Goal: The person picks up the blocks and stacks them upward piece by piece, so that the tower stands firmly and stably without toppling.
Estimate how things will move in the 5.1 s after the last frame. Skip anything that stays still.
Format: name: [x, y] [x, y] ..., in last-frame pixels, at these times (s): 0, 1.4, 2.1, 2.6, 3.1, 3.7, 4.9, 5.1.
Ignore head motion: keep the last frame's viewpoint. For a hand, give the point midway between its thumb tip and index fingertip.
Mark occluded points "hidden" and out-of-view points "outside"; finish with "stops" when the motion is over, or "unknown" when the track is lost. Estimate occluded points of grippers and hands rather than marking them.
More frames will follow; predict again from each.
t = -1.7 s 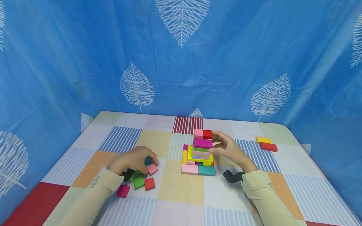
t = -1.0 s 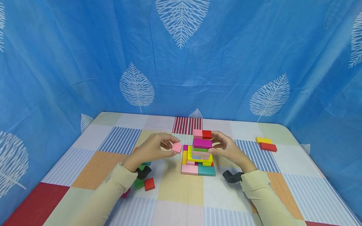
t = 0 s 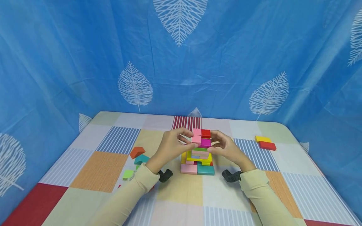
red square block: hidden [148, 183] [183, 144] [205, 136] [206, 139] stops
left hand: [197, 142] [146, 186] [185, 146] [206, 139] [208, 141] [197, 135] [195, 141] [195, 141]

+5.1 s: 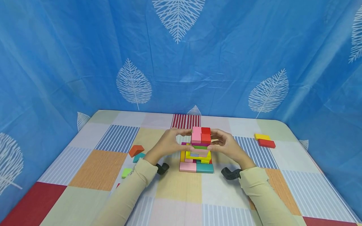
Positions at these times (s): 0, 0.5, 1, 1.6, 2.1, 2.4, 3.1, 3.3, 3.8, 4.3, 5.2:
green square block: [136, 181] [136, 181] [136, 181] [136, 181] [136, 181] [138, 179] [172, 136] [182, 127] [196, 126] stops
left hand: [195, 139] [195, 136] [195, 136] [175, 146] [137, 178] [137, 181] [172, 139] [183, 129] [196, 127] [189, 126] [137, 169]

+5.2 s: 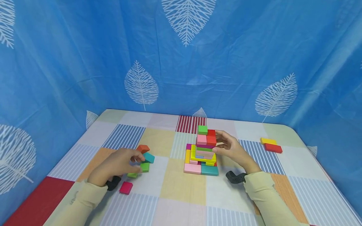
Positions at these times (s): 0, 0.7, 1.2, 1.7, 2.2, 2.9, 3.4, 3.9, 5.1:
green square block: [145, 167] [167, 144] [207, 124] [216, 131] [214, 132] stops
light green square block: [133, 175] [133, 175] [133, 175] [133, 175] [133, 175] [133, 175] [133, 175] [133, 175] [152, 163]
left hand: [143, 169] [166, 146] [207, 126] [217, 132] [212, 127] [201, 131] [200, 131] [171, 146] [151, 165]
right hand: [213, 140] [213, 141] [213, 141] [213, 141] [214, 140] [218, 132] [217, 132] [215, 137] [213, 140]

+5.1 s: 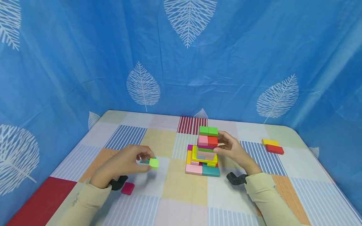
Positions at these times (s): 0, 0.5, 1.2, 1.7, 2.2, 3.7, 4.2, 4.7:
light green square block: [154, 163] [192, 140] [204, 137] stops
magenta square block: [128, 188] [128, 188] [128, 188] [128, 188] [128, 188] [208, 135] [215, 138] [214, 138]
left hand: [153, 165] [190, 141] [201, 137] [198, 139] [153, 171] [207, 137] [215, 140] [206, 130]

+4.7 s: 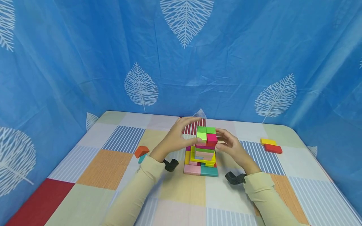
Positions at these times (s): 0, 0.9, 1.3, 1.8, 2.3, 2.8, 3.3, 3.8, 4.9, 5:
long red block: [273, 149] [273, 149] [273, 149] [273, 148] [255, 134] [232, 125] [209, 128] stops
long yellow block: [269, 142] [269, 142] [269, 142] [269, 142] [269, 142] [269, 142] [269, 142] [269, 142] [262, 140] [259, 140]
right hand: [215, 137] [217, 134] [256, 129] [283, 148] [263, 137] [241, 126] [217, 127] [221, 125] [270, 143] [266, 142]

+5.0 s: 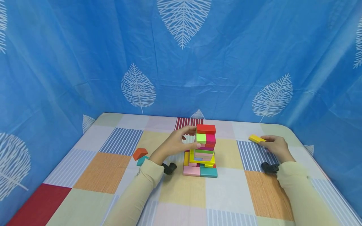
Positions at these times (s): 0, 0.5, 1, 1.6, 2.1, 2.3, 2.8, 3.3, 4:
long yellow block: [257, 139] [239, 130] [219, 135] [207, 135] stops
orange trapezoid block: [140, 153] [140, 153] [140, 153] [140, 153] [140, 153] [140, 153] [140, 153] [140, 153] [157, 132]
left hand: [200, 137] [200, 137] [200, 135] [199, 133] [199, 133] [199, 133] [194, 132] [147, 145] [158, 132]
right hand: [264, 141] [247, 130] [229, 136] [217, 136] [217, 136] [217, 133] [215, 134] stops

